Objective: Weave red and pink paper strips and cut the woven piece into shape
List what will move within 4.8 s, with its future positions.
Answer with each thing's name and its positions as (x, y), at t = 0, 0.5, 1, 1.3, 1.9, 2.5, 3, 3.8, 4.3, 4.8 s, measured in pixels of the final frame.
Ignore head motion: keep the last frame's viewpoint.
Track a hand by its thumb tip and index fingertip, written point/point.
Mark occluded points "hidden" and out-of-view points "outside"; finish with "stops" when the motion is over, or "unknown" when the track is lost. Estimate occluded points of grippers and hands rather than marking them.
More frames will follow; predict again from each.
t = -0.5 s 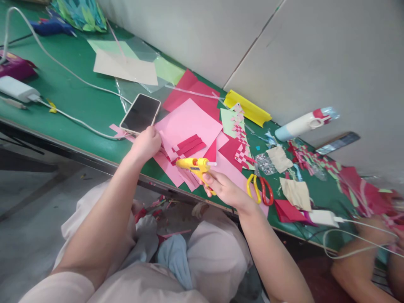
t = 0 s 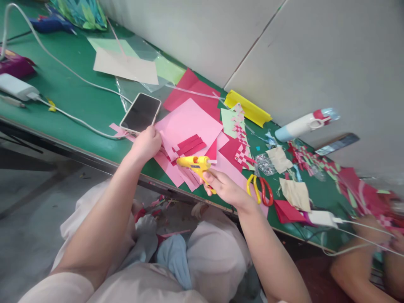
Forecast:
yellow hot glue gun: (198, 164) (214, 166) (210, 168) (201, 166) (200, 166) (200, 165) (197, 165) (201, 165) (205, 165) (221, 163)
right hand: (203, 173)/(203, 185) (221, 173)/(210, 184) (219, 177)/(204, 184) (207, 173)/(199, 182) (204, 173)/(204, 186) (203, 172)/(205, 185) (202, 173)/(205, 185) (205, 173)/(206, 186) (210, 171)/(207, 185) (230, 170)/(216, 181)

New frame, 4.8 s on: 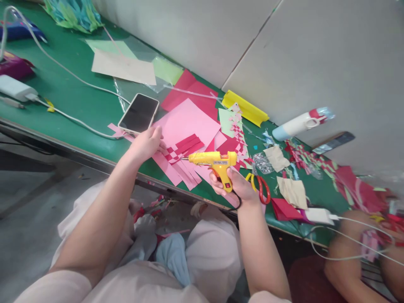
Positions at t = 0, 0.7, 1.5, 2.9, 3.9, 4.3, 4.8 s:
yellow hot glue gun: (218, 162) (248, 176) (217, 169) (209, 167) (214, 163) (226, 160) (229, 162)
left hand: (160, 128)/(164, 138) (169, 159)/(169, 154) (158, 167)/(166, 163) (157, 175)/(174, 167) (161, 171)/(173, 164) (177, 160)/(179, 158) (179, 159)/(189, 161)
right hand: (227, 168)/(213, 180) (258, 182)/(242, 196) (227, 176)/(212, 185) (214, 173)/(205, 187) (221, 170)/(205, 179) (232, 169)/(214, 174) (236, 170)/(218, 178)

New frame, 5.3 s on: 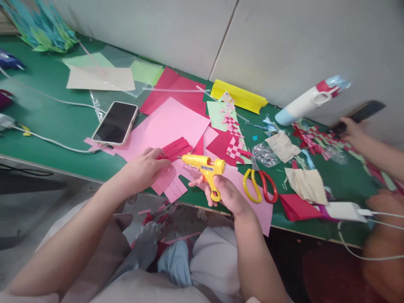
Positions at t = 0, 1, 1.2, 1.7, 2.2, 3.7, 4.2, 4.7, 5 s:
yellow hot glue gun: (208, 167) (199, 177) (216, 168) (221, 166) (197, 170) (223, 157) (187, 159) (183, 160) (184, 159)
left hand: (159, 167)/(172, 168) (166, 168)/(167, 165) (162, 167)/(167, 165) (160, 160)/(161, 161) (158, 158)/(158, 161) (166, 172)/(165, 163) (170, 190)/(172, 164) (169, 190)/(170, 169) (169, 188)/(171, 168)
right hand: (214, 176)/(200, 184) (203, 188)/(190, 189) (219, 181)/(201, 183) (230, 176)/(211, 183) (201, 180)/(192, 188) (217, 171)/(231, 159) (185, 174)/(194, 160) (183, 175)/(190, 160) (183, 175)/(191, 160)

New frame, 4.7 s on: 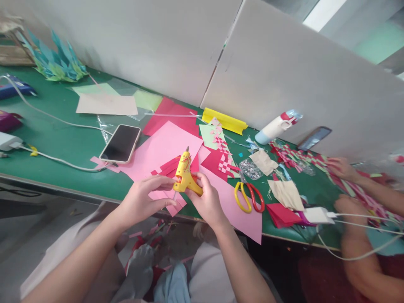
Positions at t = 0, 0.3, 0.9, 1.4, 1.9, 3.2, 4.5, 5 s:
yellow hot glue gun: (184, 175) (185, 174) (191, 172) (210, 174) (223, 172) (187, 185) stops
left hand: (174, 202)/(174, 183) (174, 201)/(174, 183) (173, 197)/(171, 179) (183, 208)/(179, 200) (184, 205)/(180, 199) (148, 161)/(150, 164) stops
right hand: (185, 189)/(190, 175) (185, 189)/(190, 176) (190, 186)/(196, 174) (212, 186)/(205, 181) (232, 181)/(208, 182) (191, 190)/(185, 197) (189, 191)/(189, 203) (188, 191)/(189, 204)

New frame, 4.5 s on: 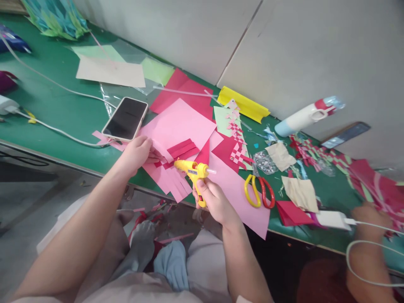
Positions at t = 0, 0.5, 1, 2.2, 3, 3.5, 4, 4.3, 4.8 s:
yellow hot glue gun: (194, 171) (195, 171) (196, 171) (202, 168) (217, 162) (209, 164) (201, 169) stops
left hand: (154, 143)/(156, 146) (155, 143)/(157, 146) (154, 143)/(157, 146) (154, 143)/(156, 147) (193, 179)/(186, 174) (212, 205)/(209, 179) (203, 208)/(204, 187) (203, 206)/(201, 187) (202, 206)/(200, 188)
right hand: (199, 179)/(196, 191) (197, 179)/(196, 192) (200, 177)/(194, 188) (207, 175)/(201, 187) (215, 174)/(207, 175) (201, 183)/(202, 168) (196, 186)/(198, 171) stops

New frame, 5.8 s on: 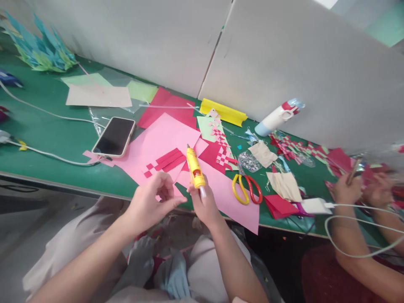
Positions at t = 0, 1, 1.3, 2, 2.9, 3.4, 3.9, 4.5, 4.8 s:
yellow hot glue gun: (195, 170) (206, 166) (205, 168) (183, 178) stops
left hand: (183, 198)/(171, 188) (178, 192)/(174, 192) (149, 161)/(150, 165) unknown
right hand: (192, 185)/(191, 176) (212, 174)/(198, 178) (213, 174)/(196, 183) (186, 186)/(184, 197) (185, 185)/(185, 198) stops

